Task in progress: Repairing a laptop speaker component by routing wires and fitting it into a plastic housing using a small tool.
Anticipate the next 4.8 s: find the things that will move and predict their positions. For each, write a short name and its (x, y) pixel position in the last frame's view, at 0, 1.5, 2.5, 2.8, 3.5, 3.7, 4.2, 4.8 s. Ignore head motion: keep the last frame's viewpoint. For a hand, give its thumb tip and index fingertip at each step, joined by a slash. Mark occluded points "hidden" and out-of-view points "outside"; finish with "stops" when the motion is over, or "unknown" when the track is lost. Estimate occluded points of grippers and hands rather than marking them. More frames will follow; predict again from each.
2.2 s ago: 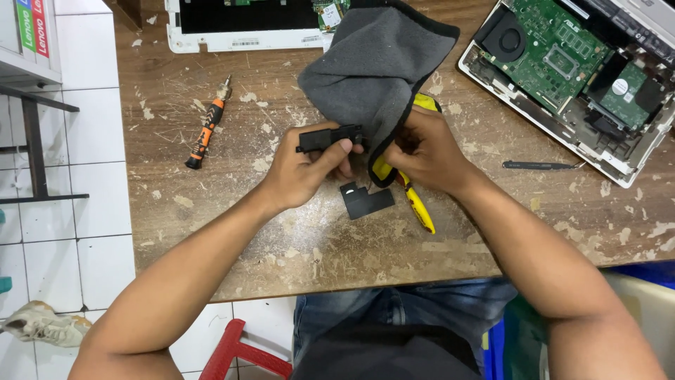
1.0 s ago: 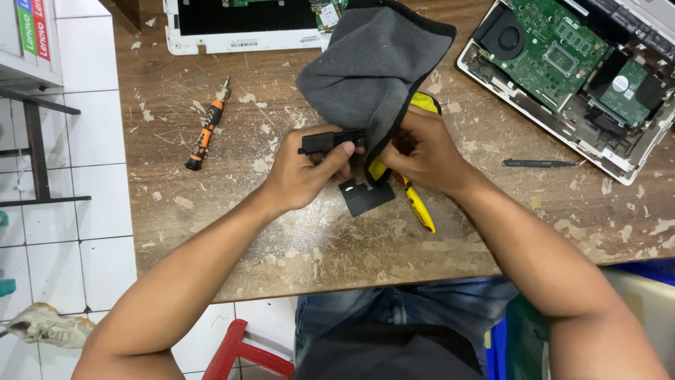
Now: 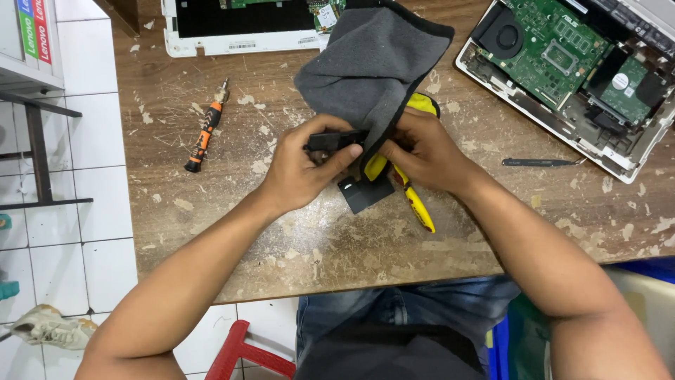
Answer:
black speaker module with wires: (335, 140) (319, 139) (292, 126) (278, 115) (299, 130) (310, 127) (330, 139) (325, 141)
flat black notched speaker housing: (365, 193) (365, 193) (348, 180) (340, 172) (336, 173) (340, 160) (349, 146) (353, 146)
left hand: (360, 149)/(356, 138) (349, 140)/(349, 129) (319, 126)/(315, 115) (302, 115)/(301, 102) (321, 126)/(318, 108) (336, 128)/(327, 101) (355, 156)/(347, 110) (355, 154)/(343, 116)
right hand: (372, 142)/(360, 125) (375, 151)/(361, 132) (363, 163)/(354, 145) (366, 160)/(359, 145) (354, 155)/(348, 140) (360, 149)/(350, 128) (369, 138)/(359, 118) (363, 154)/(360, 139)

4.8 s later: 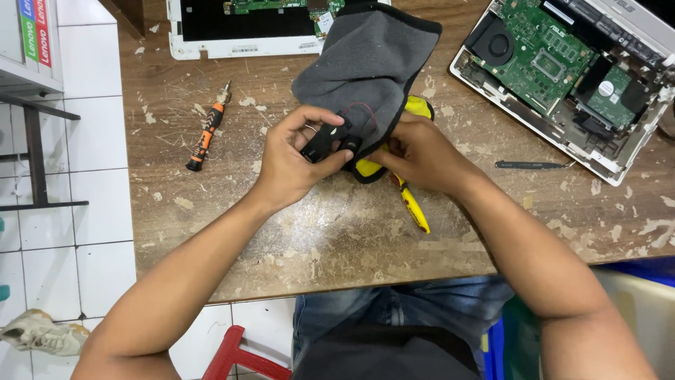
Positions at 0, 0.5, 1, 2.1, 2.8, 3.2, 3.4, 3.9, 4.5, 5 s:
black speaker module with wires: (324, 140) (324, 141) (325, 145) (327, 148) (339, 165) (339, 167) (338, 166) (336, 160) stops
flat black notched speaker housing: (351, 146) (353, 147) (363, 160) (361, 163) (364, 191) stops
left hand: (353, 153)/(342, 117) (353, 153)/(341, 119) (353, 160)/(346, 124) (353, 160)/(344, 130) (356, 179)/(367, 149) (356, 180)/(368, 151) (357, 178)/(366, 148) (357, 173)/(359, 141) stops
right hand: (361, 154)/(358, 139) (373, 153)/(357, 128) (377, 133)/(370, 112) (370, 139)/(365, 124) (375, 146)/(371, 139) (370, 149)/(369, 138) (370, 149)/(368, 137) (379, 136)/(382, 133) (368, 143)/(373, 139) (371, 147)/(371, 139)

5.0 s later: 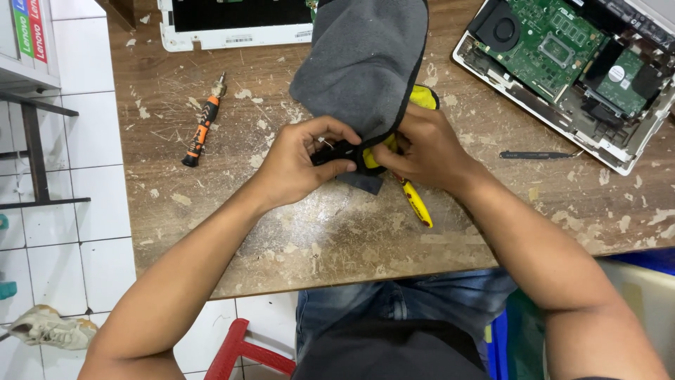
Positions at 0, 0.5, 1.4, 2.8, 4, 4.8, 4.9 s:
black speaker module with wires: (334, 154) (329, 143) (319, 129) (326, 146) (317, 129) (333, 150) (332, 150)
flat black notched speaker housing: (363, 182) (363, 167) (351, 149) (359, 171) (353, 153) (352, 170) (352, 171)
left hand: (354, 166)/(357, 137) (350, 156)/(348, 127) (345, 139)/(326, 116) (349, 160)/(347, 133) (346, 142)/(332, 114) (360, 165)/(355, 142) (360, 164)/(355, 141)
right hand: (372, 139)/(372, 131) (389, 118)/(388, 117) (364, 148)/(359, 127) (381, 116)/(374, 103) (378, 137)/(376, 123) (373, 157)/(362, 141) (376, 154)/(364, 139)

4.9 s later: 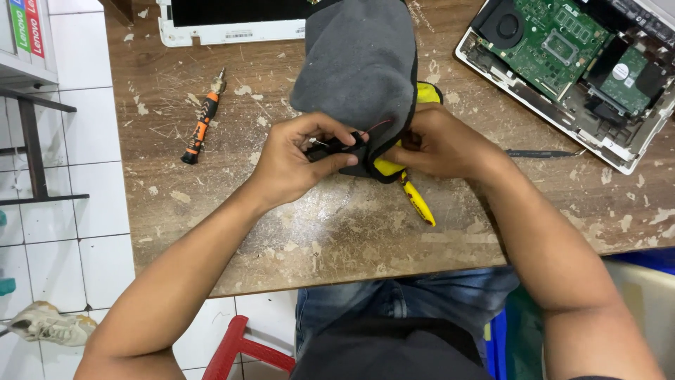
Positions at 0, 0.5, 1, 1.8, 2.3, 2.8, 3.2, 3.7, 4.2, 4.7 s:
black speaker module with wires: (332, 148) (328, 142) (330, 143) (329, 145) (334, 156) (334, 156) (328, 141) (319, 126) (326, 137) (333, 152)
flat black notched speaker housing: (353, 169) (352, 164) (354, 163) (363, 165) (363, 186) (362, 187) (364, 166) (357, 149) (359, 163) (365, 178)
left hand: (361, 162)/(356, 139) (357, 157)/(350, 135) (359, 157)/(352, 134) (354, 161)/(351, 135) (356, 172)/(360, 144) (356, 173)/(360, 143) (353, 157)/(348, 126) (344, 139)/(328, 109) (355, 155)/(344, 126) (354, 169)/(352, 140)
right hand: (377, 152)/(365, 136) (376, 157)/(367, 141) (381, 152)/(372, 142) (401, 126)/(398, 117) (368, 152)/(365, 138) (372, 145)/(368, 139) (386, 122)/(383, 116) (386, 119)/(383, 108) (383, 136)/(374, 117) (395, 114)/(394, 99)

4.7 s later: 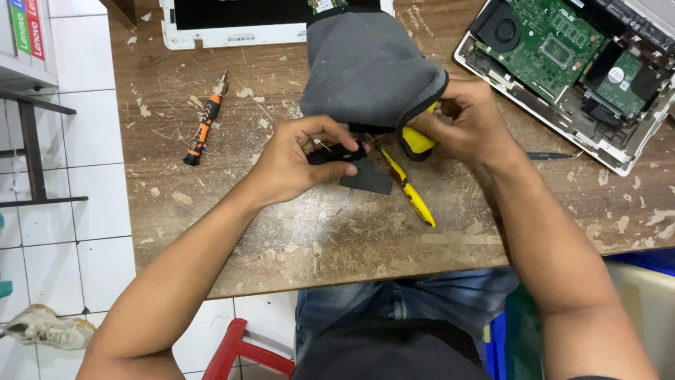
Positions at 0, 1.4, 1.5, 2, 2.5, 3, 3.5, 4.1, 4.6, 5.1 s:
black speaker module with wires: (335, 153) (336, 158) (336, 158) (335, 156) (336, 155) (329, 138) (324, 132) (331, 142) (327, 137) (326, 136)
flat black notched speaker housing: (367, 179) (364, 187) (364, 187) (364, 187) (364, 187) (366, 161) (358, 152) (358, 161) (365, 151) (361, 150)
left hand: (356, 170)/(354, 142) (356, 174)/(358, 144) (356, 174)/(359, 143) (356, 174)/(358, 142) (356, 174)/(359, 138) (355, 155)/(347, 121) (352, 147)/(336, 119) (363, 155)/(354, 135) (359, 150)/(348, 128) (358, 148)/(346, 127)
right hand: (396, 116)/(395, 102) (374, 150)/(371, 135) (375, 147)/(372, 131) (368, 146)/(374, 145) (372, 144)/(374, 135) (389, 113)/(386, 102) (382, 147)/(379, 128) (372, 144)/(366, 126) (393, 120)/(387, 103) (382, 146)/(375, 125)

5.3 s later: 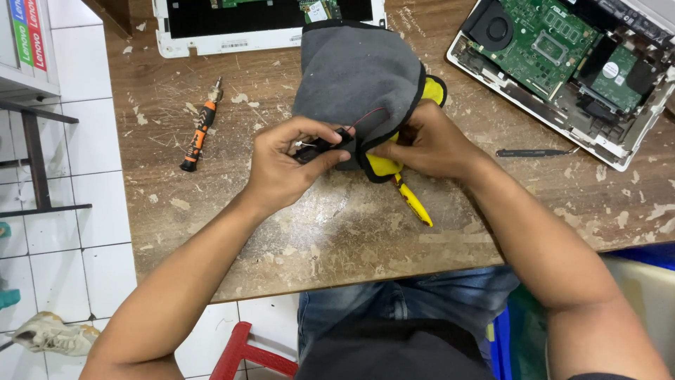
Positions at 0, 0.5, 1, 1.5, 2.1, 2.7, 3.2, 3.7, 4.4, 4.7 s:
grey and yellow cloth: (362, 89) (362, 89) (366, 84) (369, 86) (370, 87) (387, 73) (379, 83) (448, 41) (416, 22) (416, 22)
black speaker module with wires: (323, 146) (324, 147) (326, 148) (328, 151) (327, 150) (320, 140) (327, 151) (327, 151) (322, 140) (317, 133)
flat black notched speaker housing: (349, 163) (351, 161) (362, 162) (363, 169) (363, 168) (360, 158) (362, 170) (361, 172) (358, 159) (355, 153)
left hand: (353, 156)/(343, 137) (354, 156)/(345, 142) (350, 161)/(345, 139) (348, 168)/(344, 139) (349, 167)/(344, 136) (344, 157)/(334, 133) (348, 166)/(342, 143) (348, 167)/(343, 145) (345, 151)/(337, 120) (345, 146)/(330, 112)
right hand: (367, 152)/(356, 129) (370, 145)/(357, 123) (386, 125)/(376, 104) (391, 133)/(385, 115) (389, 125)/(387, 112) (421, 74)/(457, 60) (404, 111)/(402, 67) (459, 46)/(483, 26) (373, 130)/(370, 106) (366, 162)/(358, 90)

